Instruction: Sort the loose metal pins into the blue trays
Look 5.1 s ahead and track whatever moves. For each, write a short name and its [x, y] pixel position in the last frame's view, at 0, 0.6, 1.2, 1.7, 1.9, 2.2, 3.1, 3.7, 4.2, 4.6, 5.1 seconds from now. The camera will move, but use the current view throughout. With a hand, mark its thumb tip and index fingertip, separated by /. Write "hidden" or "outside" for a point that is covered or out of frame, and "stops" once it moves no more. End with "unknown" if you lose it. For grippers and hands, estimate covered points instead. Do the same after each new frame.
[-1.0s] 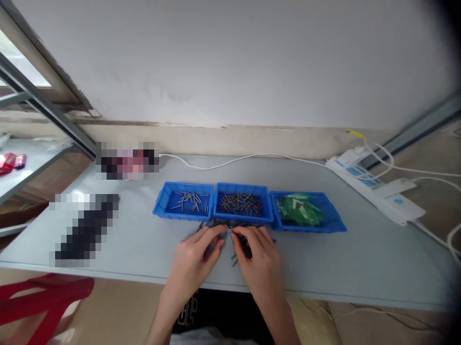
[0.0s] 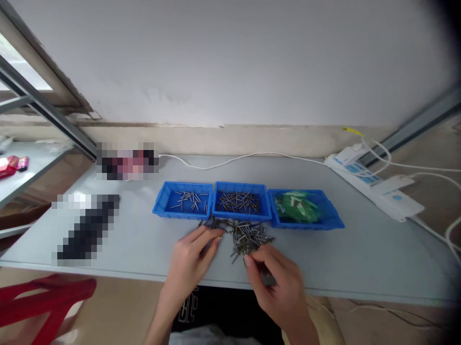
dark metal pin: hidden hidden [223, 245] [224, 239] [225, 239] [223, 238] [229, 239] [246, 205] hidden hidden hidden
left hand: [216, 239]/[224, 236] [216, 237]/[224, 235] [217, 237]/[225, 235] [219, 239]/[227, 235] [221, 241]/[228, 239] [218, 241]/[228, 237] [224, 240]/[233, 237] [223, 239]/[227, 230] [227, 240]/[227, 240] [229, 246]/[226, 245] [225, 239]/[226, 243]
right hand: [248, 258]/[250, 272] [239, 254]/[232, 253] [235, 248]/[227, 247] [232, 238]/[227, 238] [231, 239]/[226, 237] [232, 243]/[225, 240] [233, 243]/[230, 243] [248, 213]/[247, 207] [244, 227]/[239, 220] [241, 230]/[235, 225] [241, 231]/[234, 226]

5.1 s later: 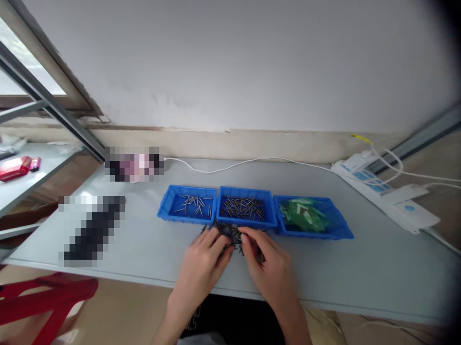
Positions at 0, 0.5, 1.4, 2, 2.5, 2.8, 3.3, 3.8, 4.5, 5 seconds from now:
dark metal pin: hidden hidden hidden hidden hidden hidden hidden [228, 263] [225, 261] [227, 245]
left hand: [229, 245]/[230, 250] [220, 244]/[225, 243] [220, 247]/[225, 246] [223, 247]/[228, 245] [224, 246]/[228, 246] [224, 247]/[229, 244] [212, 237]/[218, 240] [215, 237]/[222, 241] [215, 238]/[222, 241] [223, 249]/[233, 246]
right hand: [246, 238]/[238, 232] [234, 247]/[228, 242] [234, 245]/[231, 246] [236, 246]/[231, 247] [235, 248]/[231, 248] [239, 244]/[235, 244] [243, 245]/[239, 244] [242, 247]/[237, 253] [230, 260]/[226, 267] [234, 247]/[229, 248]

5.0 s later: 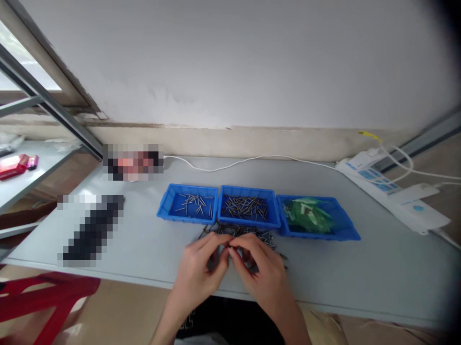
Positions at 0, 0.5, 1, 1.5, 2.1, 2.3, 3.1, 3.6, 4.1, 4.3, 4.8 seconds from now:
dark metal pin: [229, 246] [230, 247] [227, 245] [231, 247] [250, 224] hidden hidden hidden hidden hidden hidden
left hand: [225, 250]/[235, 247] [224, 248]/[229, 250] [221, 246]/[226, 247] [224, 246]/[229, 249] [221, 244]/[226, 236] [211, 239]/[216, 244] [212, 235]/[215, 248] [228, 251]/[233, 255] [224, 250]/[229, 248] [223, 248]/[227, 250] [223, 247]/[227, 246]
right hand: [235, 248]/[231, 250] [237, 253]/[230, 244] [238, 253]/[231, 245] [236, 249]/[231, 245] [253, 228]/[248, 224] [263, 219]/[261, 209] [238, 240]/[233, 244] [243, 252]/[239, 255] [235, 252]/[232, 255] [234, 251]/[231, 251] [235, 252]/[229, 244]

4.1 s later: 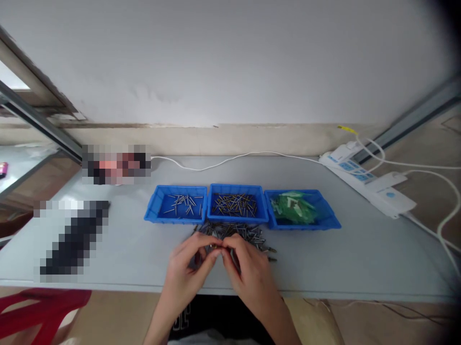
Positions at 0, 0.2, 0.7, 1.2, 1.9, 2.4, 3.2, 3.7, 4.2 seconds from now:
dark metal pin: [220, 247] [216, 247] [220, 245] [222, 243] [235, 219] hidden hidden hidden hidden
left hand: [214, 248]/[219, 246] [213, 247]/[217, 249] [213, 246]/[218, 244] [214, 245]/[221, 244] [209, 240]/[215, 235] [204, 235]/[210, 237] [216, 247]/[225, 247] stops
right hand: [225, 249]/[222, 253] [224, 249]/[221, 250] [225, 249]/[219, 242] [225, 248]/[220, 238] [236, 224]/[233, 220] [225, 250]/[224, 254] [223, 245]/[223, 249] [224, 250]/[220, 242] [225, 250]/[220, 243]

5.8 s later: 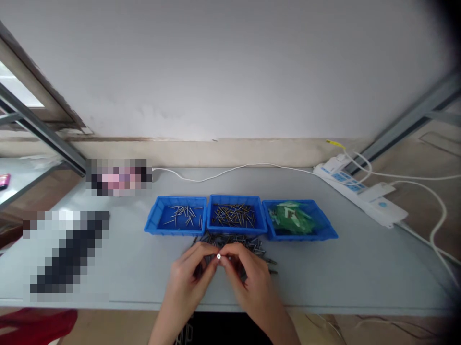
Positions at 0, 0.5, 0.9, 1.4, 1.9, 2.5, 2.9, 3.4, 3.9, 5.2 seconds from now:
left hand: [216, 258]/[222, 259] [215, 256]/[222, 261] [215, 257]/[219, 263] [215, 257]/[219, 262] [179, 224]/[175, 216] [189, 253]/[196, 250] [196, 255]/[203, 251] [199, 256]/[207, 253] [203, 258]/[211, 254] [211, 260]/[216, 263]
right hand: [226, 257]/[220, 258] [227, 260]/[222, 257] [228, 259]/[224, 259] [228, 258]/[224, 260] [229, 259]/[223, 260] [215, 264]/[211, 266] [216, 265]/[212, 271] [216, 264]/[212, 269] [219, 262]/[214, 271] [225, 258]/[221, 264]

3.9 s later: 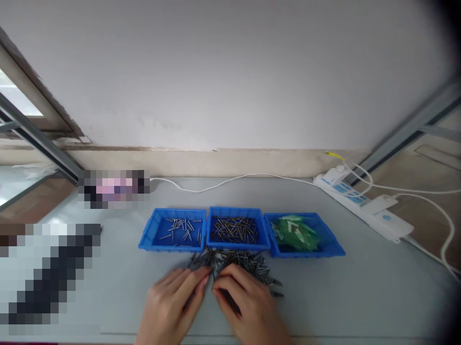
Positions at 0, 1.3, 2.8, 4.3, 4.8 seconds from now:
left hand: [202, 279]/[211, 275] [211, 282]/[215, 284] [211, 284]/[218, 280] [199, 269]/[199, 270] [203, 277]/[206, 282]
right hand: [219, 284]/[214, 293] [225, 279]/[221, 286] [230, 282]/[220, 277] stops

